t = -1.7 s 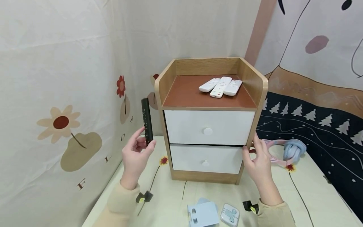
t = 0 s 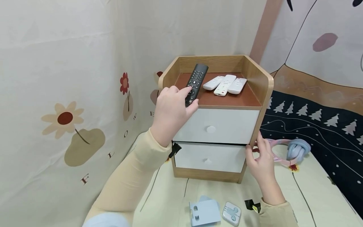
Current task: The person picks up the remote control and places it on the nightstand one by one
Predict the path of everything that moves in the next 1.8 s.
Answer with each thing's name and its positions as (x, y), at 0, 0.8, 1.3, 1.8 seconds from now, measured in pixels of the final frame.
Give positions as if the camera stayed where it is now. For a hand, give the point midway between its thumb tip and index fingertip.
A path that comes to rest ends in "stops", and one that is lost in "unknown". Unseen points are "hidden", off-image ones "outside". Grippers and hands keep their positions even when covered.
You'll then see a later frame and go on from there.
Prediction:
black remote control: (195, 84) (197, 84) (200, 82) (202, 81)
left hand: (188, 96) (191, 91) (195, 88) (197, 86)

